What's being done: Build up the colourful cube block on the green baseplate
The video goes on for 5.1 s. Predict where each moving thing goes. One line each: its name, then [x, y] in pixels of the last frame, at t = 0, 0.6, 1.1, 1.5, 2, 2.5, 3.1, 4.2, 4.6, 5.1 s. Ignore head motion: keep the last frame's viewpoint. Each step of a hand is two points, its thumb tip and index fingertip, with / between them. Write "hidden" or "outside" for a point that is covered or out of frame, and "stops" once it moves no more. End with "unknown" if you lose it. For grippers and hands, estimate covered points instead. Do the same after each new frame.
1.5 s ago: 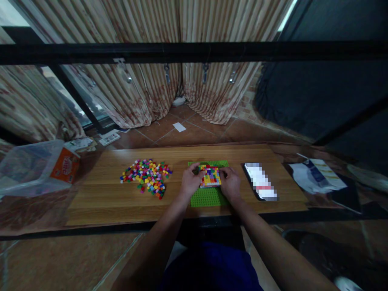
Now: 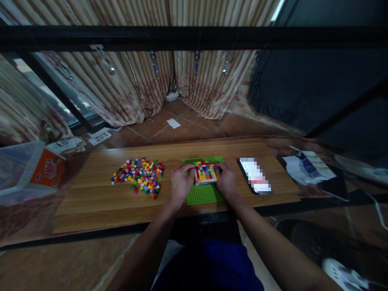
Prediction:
left hand: [193, 170]/[196, 168] [194, 169]/[197, 165] [193, 168]/[195, 163] [194, 168]/[194, 162] [195, 168]/[197, 161] [197, 168]/[198, 161] [197, 169]/[198, 162] [150, 200]/[151, 195] [156, 200]/[155, 199] [155, 196]/[158, 192]
right hand: [217, 168]/[213, 169] [217, 167]/[213, 169] [217, 168]/[213, 169] [217, 168]/[213, 169] [217, 168]/[213, 169] [217, 167]/[213, 169] [217, 168]/[214, 169] [212, 175]/[210, 176] stops

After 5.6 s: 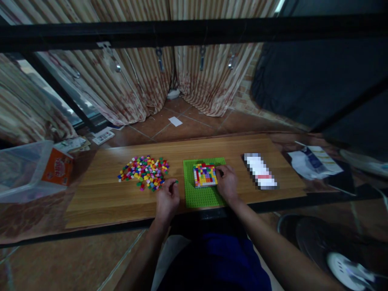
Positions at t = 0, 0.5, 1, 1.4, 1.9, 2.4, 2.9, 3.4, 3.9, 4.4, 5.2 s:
small pink brick: hidden hidden hidden hidden [180, 175] [188, 178] hidden hidden hidden hidden hidden
left hand: [176, 184]/[177, 182] [170, 180]/[169, 182] [179, 177]/[179, 177] [173, 178]/[173, 180] [181, 175]/[180, 176] [188, 175]/[187, 172] [195, 172]/[198, 171] [197, 170]/[199, 170] [193, 170]/[192, 168] [197, 170]/[194, 167] [175, 177]/[174, 171]

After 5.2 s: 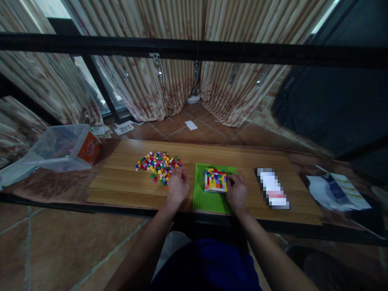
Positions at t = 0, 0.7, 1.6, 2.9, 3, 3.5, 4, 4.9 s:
left hand: [186, 175]/[187, 170] [199, 175]/[203, 174] [204, 172]/[207, 169] [205, 169]/[206, 167] [205, 170]/[206, 167] [176, 172]/[177, 170] [178, 172]/[178, 171] [197, 180]/[202, 179]

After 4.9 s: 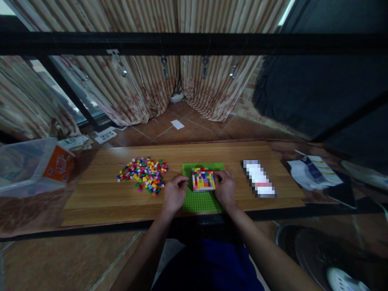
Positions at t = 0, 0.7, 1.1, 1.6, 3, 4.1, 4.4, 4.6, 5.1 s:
small red brick: [185, 182] [190, 180] [192, 176] hidden hidden hidden hidden hidden hidden
left hand: [185, 183]/[189, 180] [189, 183]/[191, 181] [191, 180]/[192, 178] [193, 176]/[194, 173] [193, 173]/[193, 171] [156, 196]/[155, 194] [156, 195]/[156, 189] [155, 195]/[156, 191] [159, 194]/[159, 189]

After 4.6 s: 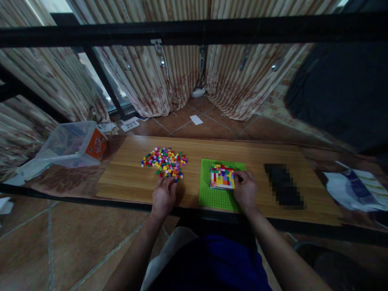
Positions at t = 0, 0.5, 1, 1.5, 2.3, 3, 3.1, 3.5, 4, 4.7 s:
small orange-red brick: hidden hidden hidden hidden hidden [194, 168] [197, 170] [208, 169] [213, 171] hidden
left hand: [174, 183]/[175, 180] [178, 183]/[177, 179] [182, 180]/[179, 178] [182, 179]/[179, 177] [182, 173]/[179, 169] [196, 170]/[192, 169] [200, 170]/[195, 170] [207, 170]/[207, 170] [212, 173]/[214, 173] [211, 170]/[211, 168]

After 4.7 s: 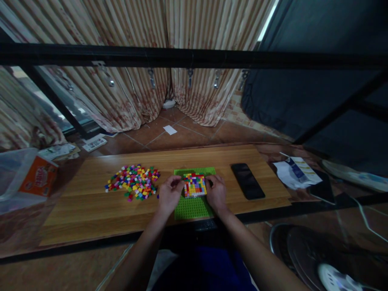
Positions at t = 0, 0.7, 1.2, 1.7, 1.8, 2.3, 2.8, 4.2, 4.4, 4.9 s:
small green brick: hidden hidden hidden hidden hidden hidden hidden [153, 191] [154, 191] [170, 190]
left hand: [183, 181]/[183, 180] [186, 180]/[185, 177] [187, 178]/[184, 177] [188, 177]/[183, 177] [188, 177]/[184, 177] [187, 177]/[181, 176] [188, 177]/[182, 173] [149, 200]/[150, 193] [157, 193]/[157, 188] [169, 193]/[173, 190]

